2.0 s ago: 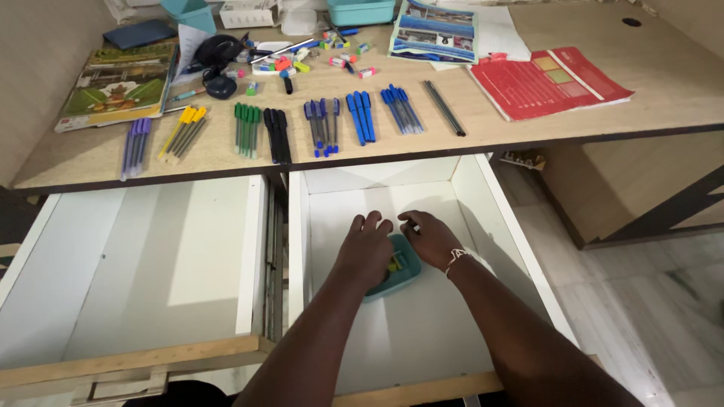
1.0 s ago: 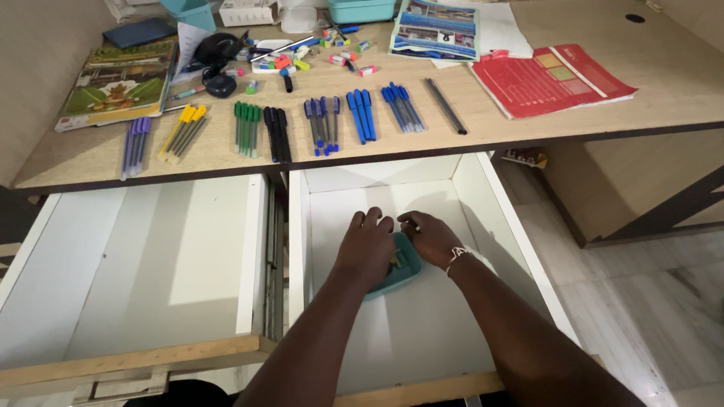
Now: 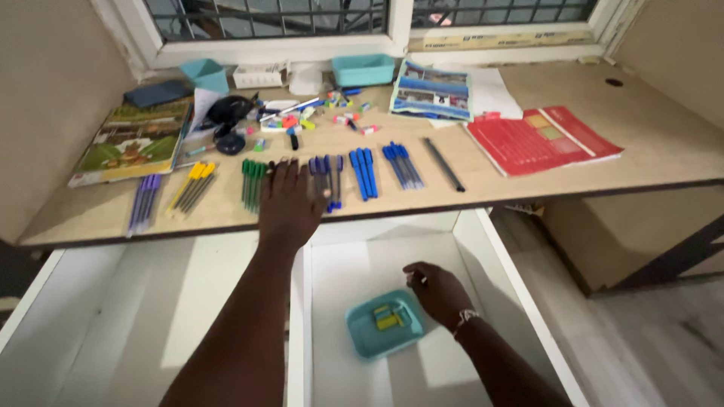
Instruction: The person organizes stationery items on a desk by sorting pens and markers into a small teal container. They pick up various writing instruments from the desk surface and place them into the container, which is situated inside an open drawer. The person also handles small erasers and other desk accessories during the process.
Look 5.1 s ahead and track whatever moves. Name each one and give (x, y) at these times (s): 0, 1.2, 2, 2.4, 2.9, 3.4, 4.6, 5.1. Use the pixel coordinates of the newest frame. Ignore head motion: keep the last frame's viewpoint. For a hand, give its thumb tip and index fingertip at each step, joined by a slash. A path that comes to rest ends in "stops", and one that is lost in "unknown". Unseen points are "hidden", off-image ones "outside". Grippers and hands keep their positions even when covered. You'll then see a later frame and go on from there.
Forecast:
pink eraser in sleeve: (370, 129) (366, 132) (309, 168) (311, 172) (314, 173) (375, 264) (359, 309) (358, 299)
left hand: (324, 193)/(303, 163) (323, 186)/(301, 162) (314, 185)/(303, 163) (309, 185)/(299, 175) (309, 186)/(303, 173) (362, 273)/(365, 265) (349, 297)/(352, 294) (341, 218)/(344, 216)
right hand: (411, 279)/(407, 271) (377, 134)/(364, 123) (318, 170)/(313, 162) (328, 177)/(322, 159) (384, 167)/(388, 143) stops

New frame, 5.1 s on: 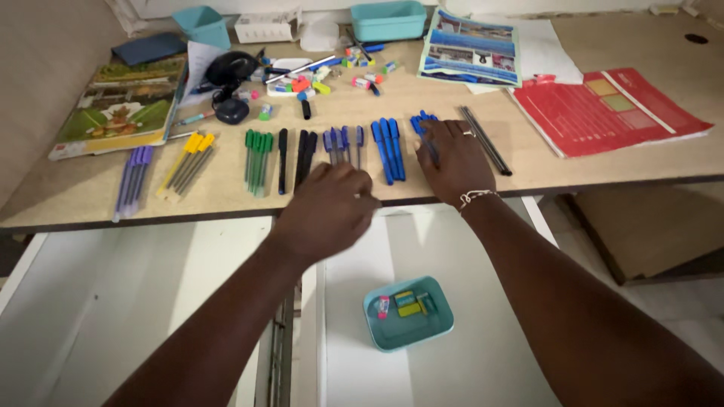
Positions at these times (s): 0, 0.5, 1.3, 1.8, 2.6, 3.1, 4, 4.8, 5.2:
yellow eraser: (321, 87) (321, 87) (321, 87) (321, 87) (321, 87) (325, 96) (346, 102) (411, 313) hidden
left hand: (367, 216)/(370, 213) (320, 87)/(323, 72) (319, 90)/(326, 84) (316, 81)/(320, 81) (314, 82)/(312, 75) (317, 109)/(321, 99) (346, 120)/(341, 104) (405, 311)/(412, 311) (395, 309)/(401, 307)
right hand: (423, 148)/(425, 127) (411, 153)/(420, 115) (404, 151)/(419, 118) (407, 150)/(421, 118) (408, 151)/(421, 120) (410, 151)/(421, 122) (416, 153)/(423, 121) (420, 145)/(430, 115) (421, 145)/(430, 117)

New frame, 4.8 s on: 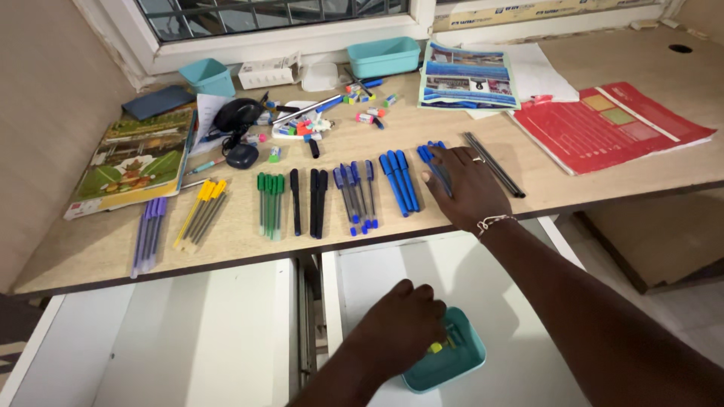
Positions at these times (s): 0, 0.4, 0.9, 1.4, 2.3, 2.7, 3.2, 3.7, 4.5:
small teal container: (445, 350) (445, 350) (441, 351) (434, 347) (432, 347) (429, 340) stops
yellow eraser: (436, 347) hidden hidden hidden hidden hidden hidden hidden (416, 340)
left hand: (429, 344)/(435, 343) (417, 342)/(423, 339) (418, 370)/(416, 342) (416, 345)/(415, 333) (407, 351)/(400, 332) (404, 359)/(394, 330) (405, 361)/(395, 329) (406, 358)/(399, 330) (429, 329)/(404, 317)

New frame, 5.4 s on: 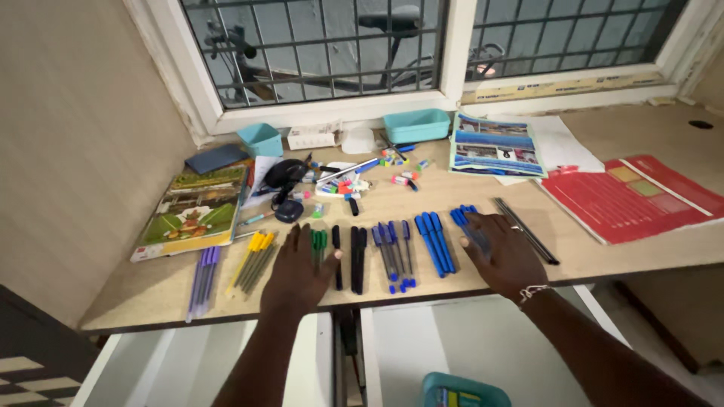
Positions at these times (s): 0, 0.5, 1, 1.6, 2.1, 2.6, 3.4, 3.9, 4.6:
green eraser in sleeve: (318, 210) (318, 210) (318, 210) (360, 241) (428, 382) (434, 406) (424, 402) stops
right hand: (465, 242)/(470, 217) (345, 224)/(343, 202) (321, 219)/(318, 205) (364, 256)/(364, 236) outside/(432, 373) outside/(428, 397) outside outside/(418, 350) outside/(421, 367)

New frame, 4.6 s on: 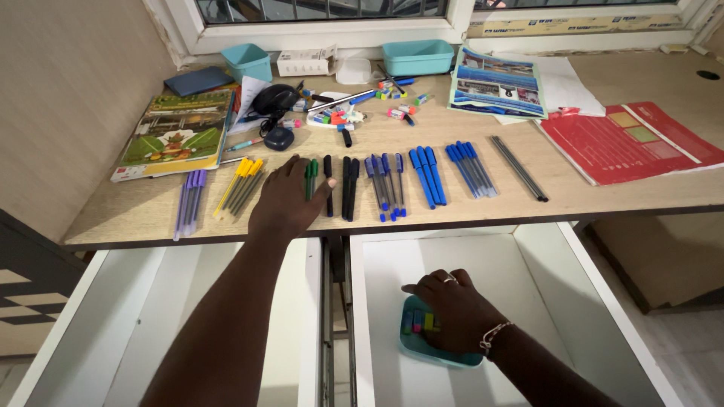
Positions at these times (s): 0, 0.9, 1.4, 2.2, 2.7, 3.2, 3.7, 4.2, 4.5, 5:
pink eraser in sleeve: (293, 123) (293, 123) (293, 123) hidden hidden (415, 165) (418, 166) (415, 173) (423, 175) (416, 298)
left hand: (333, 182)/(302, 160) (328, 184)/(296, 155) (318, 167)/(299, 145) (295, 129)/(289, 129) (308, 122)/(303, 114) (412, 168)/(410, 138) (368, 156)/(352, 120) (317, 176)/(283, 148) (317, 176)/(283, 148) (316, 175)/(287, 155)
right hand: (422, 340)/(407, 290) (404, 186)/(413, 146) (403, 184)/(415, 146) (398, 184)/(412, 150) (399, 185)/(413, 147) (407, 181)/(420, 139) (423, 177)/(415, 153) (413, 183)/(414, 154) (419, 189)/(427, 162) (419, 315)/(413, 286)

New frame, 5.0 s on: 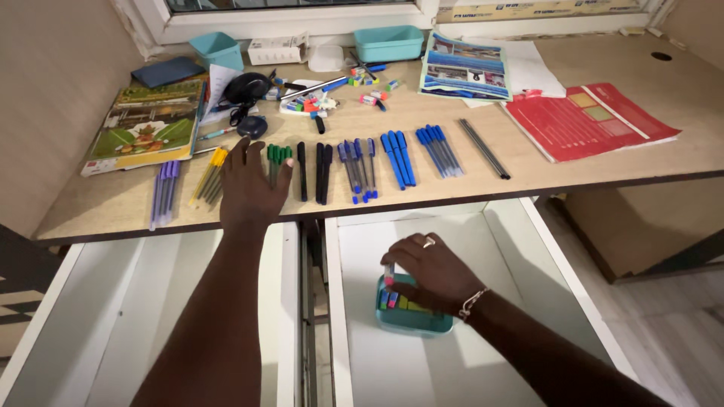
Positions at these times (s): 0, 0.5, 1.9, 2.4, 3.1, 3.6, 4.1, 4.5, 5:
pink eraser in sleeve: (389, 275) (389, 300) (384, 299) (384, 299) hidden hidden hidden hidden hidden
left hand: (290, 162)/(261, 144) (290, 164)/(263, 147) (289, 163)/(261, 147) (288, 167)/(260, 147) (306, 132)/(297, 106) (288, 109)/(285, 104) (289, 107)/(294, 104) (291, 110)/(291, 97) (284, 97)/(281, 97)
right hand: (393, 291)/(387, 264) (391, 314)/(385, 290) (386, 221)/(386, 198) (389, 175)/(396, 134) (388, 167)/(398, 126) stops

